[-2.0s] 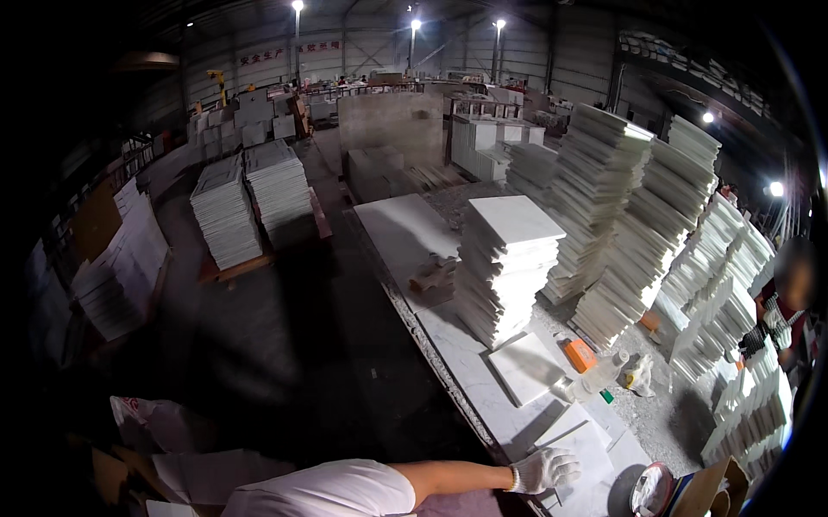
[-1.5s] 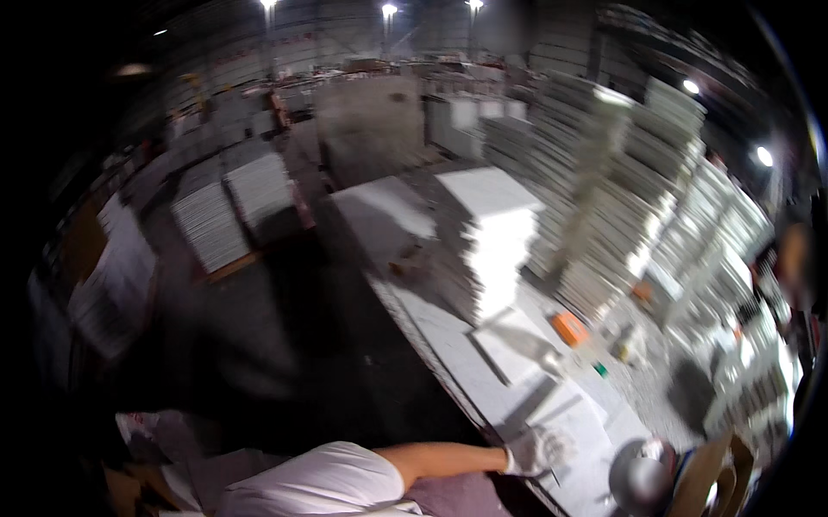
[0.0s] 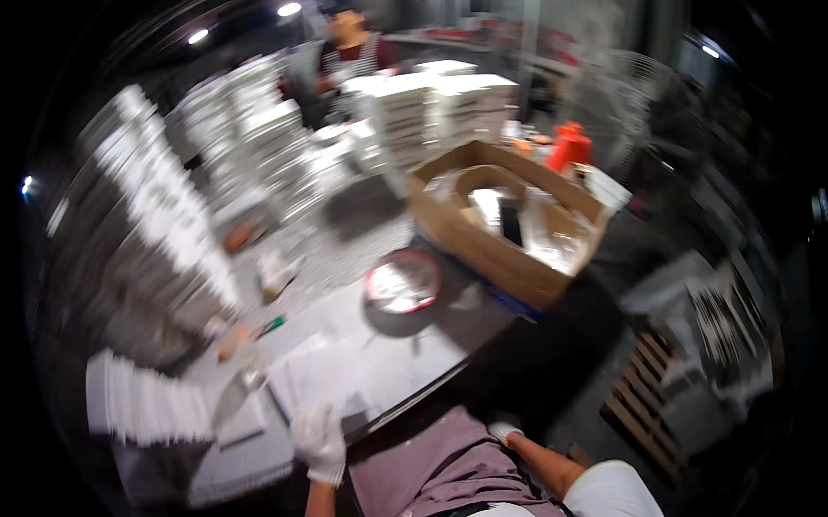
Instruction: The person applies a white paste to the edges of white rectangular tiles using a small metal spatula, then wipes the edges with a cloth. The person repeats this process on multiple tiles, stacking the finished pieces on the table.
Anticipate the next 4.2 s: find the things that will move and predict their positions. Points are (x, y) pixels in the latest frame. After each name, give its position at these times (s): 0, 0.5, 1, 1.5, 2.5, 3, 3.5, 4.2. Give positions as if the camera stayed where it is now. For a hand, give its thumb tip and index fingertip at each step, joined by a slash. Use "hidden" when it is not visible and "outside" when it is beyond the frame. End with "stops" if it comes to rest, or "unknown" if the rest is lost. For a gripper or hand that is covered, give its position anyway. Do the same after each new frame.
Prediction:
left hand: (335, 418)/(330, 411) (334, 418)/(323, 420) (332, 419)/(323, 420) (327, 421)/(320, 425) (329, 415)/(321, 415) (328, 415)/(320, 414) (328, 419)/(319, 415) (355, 426)/(341, 414)
right hand: (484, 419)/(484, 412) (442, 446)/(436, 431) (442, 442)/(436, 429) (441, 442)/(435, 428) (441, 443)/(434, 428) (441, 443)/(434, 428) (442, 442)/(436, 429) (451, 441)/(444, 430)

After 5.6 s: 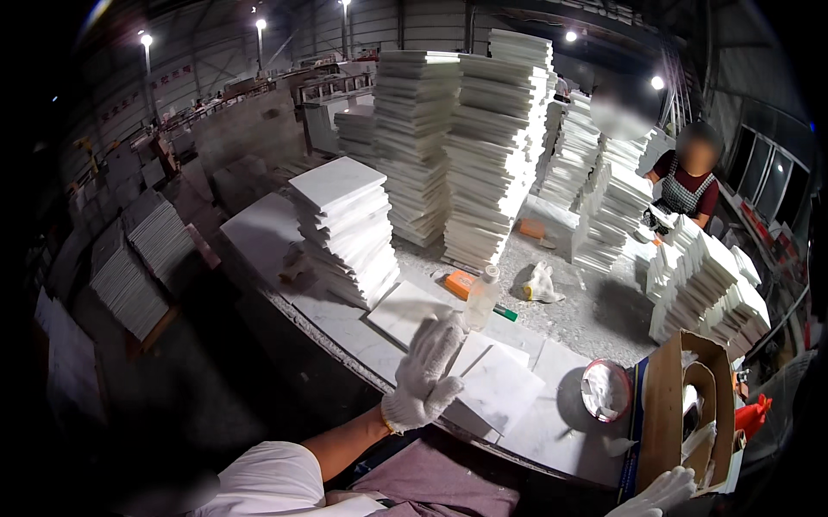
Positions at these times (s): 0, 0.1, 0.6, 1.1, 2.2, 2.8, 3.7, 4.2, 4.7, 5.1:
white marble tile: (498, 390) (498, 390) (498, 390) (498, 390) (498, 390) (498, 390) (498, 390) (498, 390) (495, 384) (480, 406)
left hand: (463, 381)/(458, 327) (448, 376)/(443, 317) (458, 405)/(451, 346) (489, 438)/(497, 405) (508, 402)/(517, 375) (510, 448)/(527, 432) (477, 467)/(478, 468) (458, 454)/(464, 450) (452, 455)/(457, 454) (448, 443)/(457, 433)
right hand: (647, 502)/(667, 468) (652, 507)/(674, 472) (651, 516)/(679, 479) (625, 483)/(639, 472) (528, 464)/(526, 448) (530, 472)/(525, 457) (548, 474)/(538, 468) (507, 425)/(511, 417) (506, 417)/(502, 415) (497, 442)/(491, 431)

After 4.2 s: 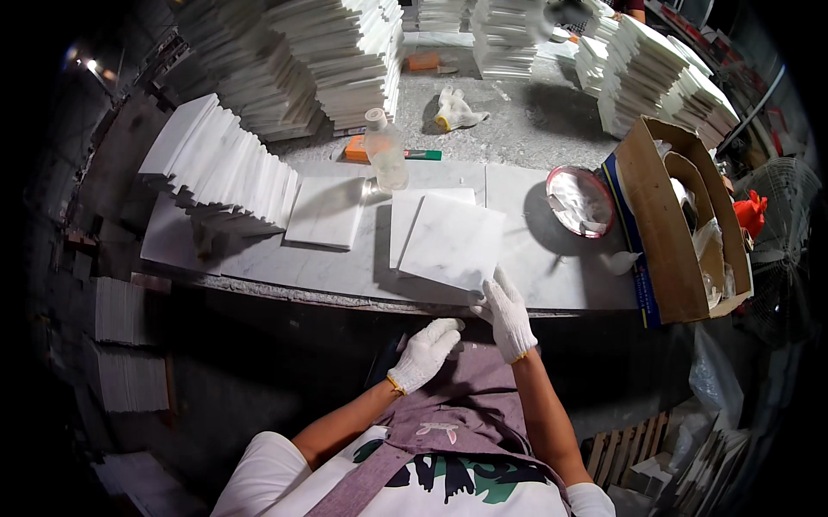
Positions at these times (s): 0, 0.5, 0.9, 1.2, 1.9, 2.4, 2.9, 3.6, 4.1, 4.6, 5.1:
white marble tile: (452, 242) (449, 240) (442, 275) (425, 290) (403, 294) (438, 337) (467, 355) (480, 350) (472, 357) (451, 351) (322, 227)
left hand: (453, 334)/(458, 326) (446, 339)/(452, 333) (430, 333)/(437, 313) (425, 331)/(424, 316) (383, 330)/(392, 323) (386, 324)/(405, 327) (419, 350)/(432, 332) (433, 344)/(438, 331) (436, 325)/(434, 349) (419, 325)/(427, 329) (297, 243)/(305, 235)
right hand: (488, 280)/(490, 268) (481, 272)/(477, 271) (482, 308)/(472, 296) (467, 319)/(454, 308) (436, 358)/(426, 349) (529, 331)/(499, 319) (505, 355)/(494, 337) (510, 360)/(506, 340) (510, 354)/(499, 349) (502, 349)/(488, 341) (477, 347)/(461, 343)

